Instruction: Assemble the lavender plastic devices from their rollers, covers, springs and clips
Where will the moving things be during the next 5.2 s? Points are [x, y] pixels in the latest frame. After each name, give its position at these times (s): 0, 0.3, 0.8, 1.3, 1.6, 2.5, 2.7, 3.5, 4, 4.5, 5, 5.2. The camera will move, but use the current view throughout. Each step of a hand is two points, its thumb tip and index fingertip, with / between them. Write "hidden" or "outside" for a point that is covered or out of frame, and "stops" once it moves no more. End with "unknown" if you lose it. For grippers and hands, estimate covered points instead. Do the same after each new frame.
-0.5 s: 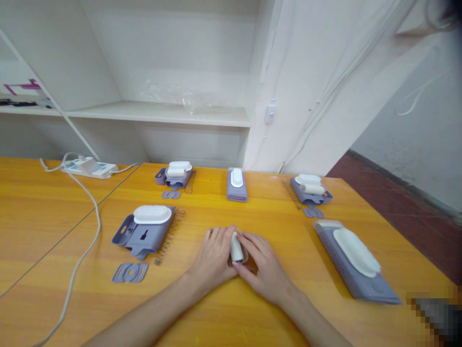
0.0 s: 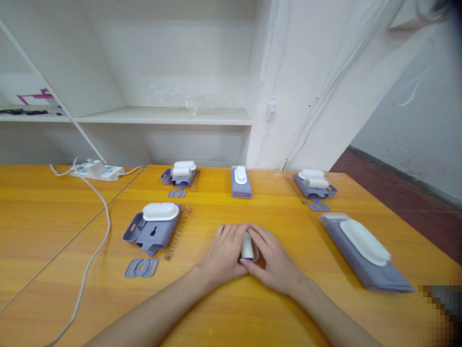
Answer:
white roller: [247, 247] [249, 244] [255, 237] [254, 237] [253, 237] [268, 226] [277, 220] stops
clear plastic cap: [254, 252] [255, 249] [261, 241] [260, 242] [259, 242] [272, 233] [282, 227] stops
white oval cover: [160, 211] [160, 211] [160, 211] [160, 211] [160, 211] [160, 211] [160, 211] [167, 214] [161, 215] [117, 217] [101, 243] [101, 243]
right hand: [246, 261]/[245, 229] [249, 258]/[247, 228] [254, 251]/[255, 223] unknown

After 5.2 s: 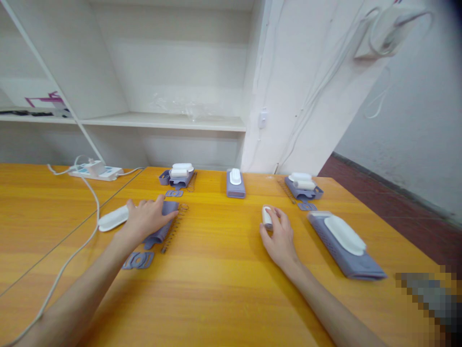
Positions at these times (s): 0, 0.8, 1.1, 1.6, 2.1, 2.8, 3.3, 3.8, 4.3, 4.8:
white roller: [266, 216] [266, 216] [266, 216] [267, 217] [267, 217] [267, 216] [275, 221] [276, 222] [279, 223] [268, 224]
lavender device body: [162, 223] [246, 268] [248, 255] [195, 227] [189, 216] [237, 222] stops
metal coil spring: [174, 229] [201, 253] [202, 263] [176, 244] [150, 224] stops
left hand: [177, 211]/[164, 202] [255, 284]/[254, 242] [256, 268]/[255, 240] [206, 227]/[203, 207] [203, 220]/[197, 202] [249, 236]/[246, 212] [247, 236]/[243, 213] stops
right hand: [265, 225]/[267, 209] [264, 225]/[267, 208] [264, 225]/[267, 208] [264, 225]/[267, 209] [264, 225]/[266, 209] [264, 225]/[266, 209] [272, 219]/[275, 218] [273, 219]/[278, 217] [276, 218]/[279, 216] [269, 228]/[266, 217]

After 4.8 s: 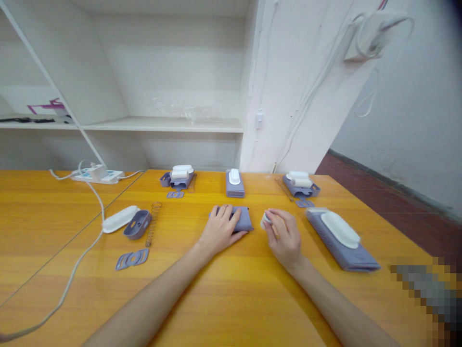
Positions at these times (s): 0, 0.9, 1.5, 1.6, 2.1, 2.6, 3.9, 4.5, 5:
white roller: [266, 220] [259, 224] [257, 223] [257, 224] [257, 224] [256, 223] [257, 219] stops
right hand: [268, 224]/[264, 213] [260, 220]/[258, 208] [258, 220]/[255, 210] [257, 220]/[254, 209] [256, 221]/[251, 208] [257, 221]/[252, 208] [257, 221]/[256, 209] stops

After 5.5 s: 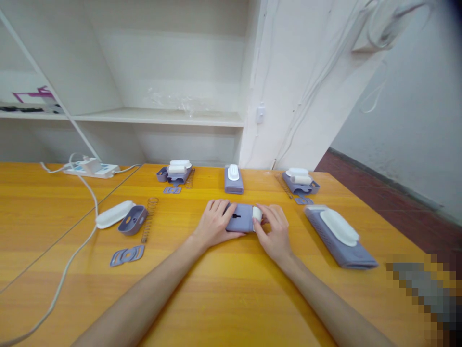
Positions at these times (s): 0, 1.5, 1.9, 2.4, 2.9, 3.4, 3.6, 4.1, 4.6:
right hand: [257, 219]/[256, 206] [255, 221]/[254, 204] [256, 218]/[253, 203] [254, 222]/[255, 203] [246, 231]/[255, 204] stops

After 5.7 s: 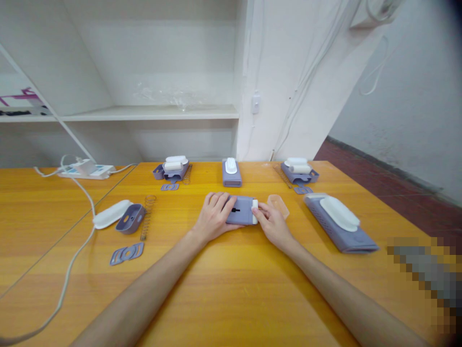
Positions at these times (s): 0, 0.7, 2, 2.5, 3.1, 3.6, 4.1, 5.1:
white roller: [255, 211] [251, 201] [244, 192] [253, 206] [249, 200] stops
clear plastic cap: [279, 205] hidden [252, 216] [258, 209] [254, 200] [251, 202] stops
lavender device body: [235, 210] [232, 206] [228, 199] [233, 208] stops
left hand: [242, 226]/[238, 198] [240, 219]/[230, 193] [237, 210]/[224, 189] [242, 223]/[235, 196] [240, 218]/[230, 193] [240, 219]/[231, 194] [238, 217]/[229, 192] [241, 220]/[232, 195]

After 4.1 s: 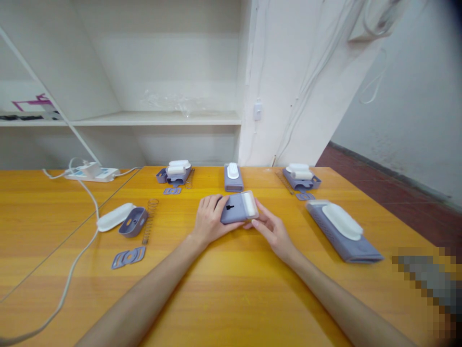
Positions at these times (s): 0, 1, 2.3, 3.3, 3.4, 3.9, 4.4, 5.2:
white oval cover: [116, 217] [116, 217] [116, 217] [116, 217] [116, 217] [123, 210] [115, 213] [145, 187]
left hand: [240, 223]/[230, 197] [243, 225]/[234, 200] [232, 212]/[229, 204] [188, 196]/[185, 193] [174, 197]/[171, 194] [126, 206]/[123, 210] [131, 213]/[114, 211] [155, 191]/[146, 179]
right hand: [254, 222]/[253, 198] [252, 222]/[254, 200] [248, 225]/[247, 209] stops

